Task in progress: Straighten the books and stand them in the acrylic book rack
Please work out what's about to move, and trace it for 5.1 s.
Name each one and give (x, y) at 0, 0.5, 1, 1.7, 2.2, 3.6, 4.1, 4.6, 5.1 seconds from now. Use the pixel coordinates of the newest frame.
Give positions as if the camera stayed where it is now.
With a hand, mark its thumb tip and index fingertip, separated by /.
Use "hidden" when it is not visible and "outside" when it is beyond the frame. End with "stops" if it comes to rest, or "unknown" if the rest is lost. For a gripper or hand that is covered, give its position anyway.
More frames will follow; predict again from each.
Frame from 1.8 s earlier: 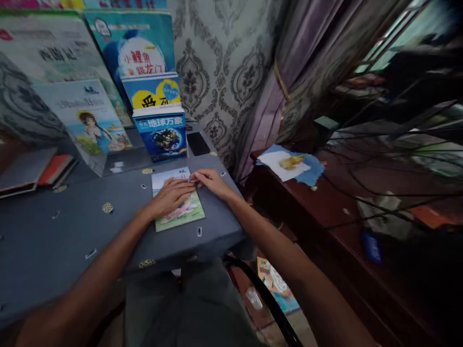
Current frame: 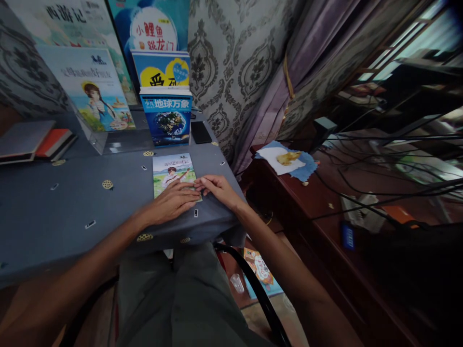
paperback with guitar-playing child on cover: (176, 178) (175, 179) (174, 180) (174, 180) (173, 180) (178, 181) (174, 180) (132, 154) (132, 157)
left hand: (194, 202)/(202, 198) (196, 211)/(204, 204) (197, 220)/(203, 207) (191, 224)/(193, 212) (171, 227)/(173, 215) (157, 170)/(153, 162) (158, 168)/(158, 167) (102, 147)/(114, 143) (104, 160)/(115, 157)
right hand: (199, 179)/(193, 184) (202, 186)/(194, 190) (202, 196)/(195, 193) (195, 203)/(190, 198) (174, 208)/(170, 203) (183, 169)/(179, 163) (181, 167)/(181, 159) (151, 146)/(150, 148) (153, 157)/(150, 161)

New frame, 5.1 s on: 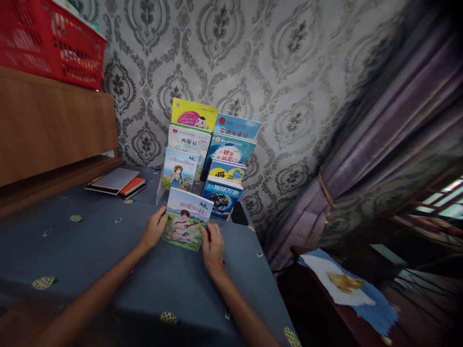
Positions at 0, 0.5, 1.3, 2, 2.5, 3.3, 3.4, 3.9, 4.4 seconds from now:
paperback with guitar-playing child on cover: (187, 220) (181, 204) (178, 174) (186, 171) (183, 170) stops
left hand: (167, 214)/(173, 214) (163, 199)/(166, 202) unknown
right hand: (204, 227)/(199, 228) (196, 213)/(191, 211) (196, 178)/(192, 173) (194, 183)/(200, 171) (190, 183)/(198, 174) (188, 184)/(191, 177) stops

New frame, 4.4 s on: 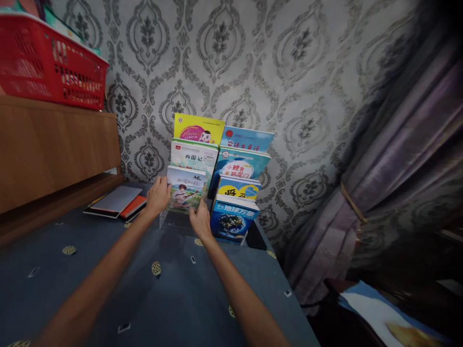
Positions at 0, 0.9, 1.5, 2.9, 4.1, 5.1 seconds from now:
plain grey notebook: (117, 200) (118, 197) (117, 197) hidden (182, 298) (198, 306)
left hand: (170, 185)/(168, 183) (129, 206)/(124, 202) (121, 207)/(120, 210) unknown
right hand: (192, 207)/(197, 195) (178, 265)/(172, 242) (178, 276)/(170, 259) (175, 277)/(170, 266) (183, 269)/(177, 266) (213, 283)/(206, 269)

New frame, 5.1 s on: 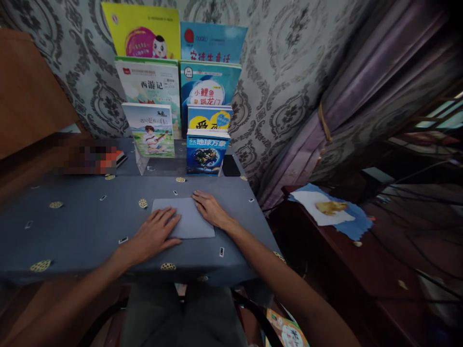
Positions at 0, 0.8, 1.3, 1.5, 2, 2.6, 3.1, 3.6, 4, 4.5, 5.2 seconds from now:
plain grey notebook: (181, 218) (182, 213) (202, 210) stops
left hand: (179, 240)/(180, 217) (172, 232)/(186, 225) (199, 229)/(206, 224) (198, 223)/(202, 218) (176, 196)/(180, 194) (170, 194)/(180, 194) (173, 194)/(181, 192) (177, 198)/(180, 196) (177, 198)/(179, 196) (212, 229)/(219, 223) (229, 224)/(231, 215)
right hand: (195, 204)/(189, 197) (197, 202)/(191, 198) (212, 192)/(208, 191) (213, 193)/(208, 192) (175, 232)/(169, 234) (176, 216)/(169, 213) (176, 213)/(171, 200) (182, 211)/(178, 199) (212, 206)/(206, 197) (225, 194)/(217, 189) (230, 189)/(222, 183)

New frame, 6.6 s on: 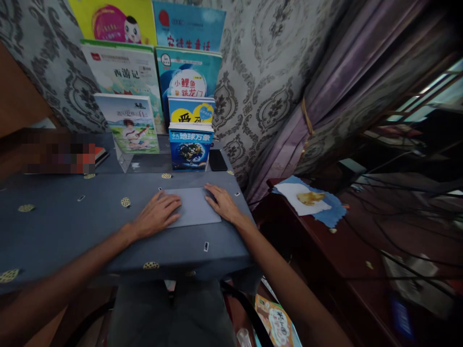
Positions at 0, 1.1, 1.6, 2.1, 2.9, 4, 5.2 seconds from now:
plain grey notebook: (190, 206) (191, 193) (189, 198) (189, 207) stops
left hand: (180, 215)/(182, 205) (171, 202)/(177, 202) (169, 198)/(169, 202) (175, 215)/(178, 209) (169, 194)/(173, 188) (175, 195)/(176, 189) (205, 230)/(216, 228)
right hand: (206, 198)/(201, 187) (217, 182)/(210, 177) (202, 196)/(200, 193) (203, 201)/(205, 192) (171, 212)/(166, 206) (197, 180)/(192, 179) (200, 176)/(194, 179)

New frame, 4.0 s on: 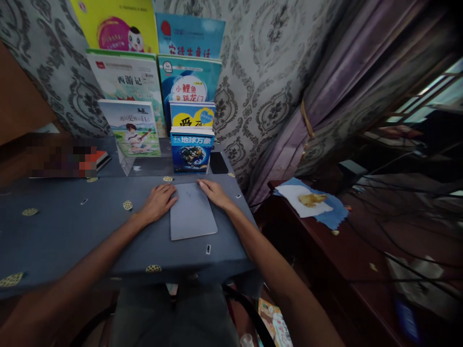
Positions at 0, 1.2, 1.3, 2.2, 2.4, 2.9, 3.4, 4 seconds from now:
plain grey notebook: (192, 209) (190, 207) (191, 207) (185, 208) (186, 208) (185, 208) (185, 209) (179, 191)
left hand: (177, 197)/(178, 191) (207, 232)/(218, 230) (207, 233)/(218, 230) (182, 249)/(199, 240) (168, 251)/(185, 239) (168, 224)/(174, 211) (171, 195)/(169, 187) (161, 178)/(164, 174)

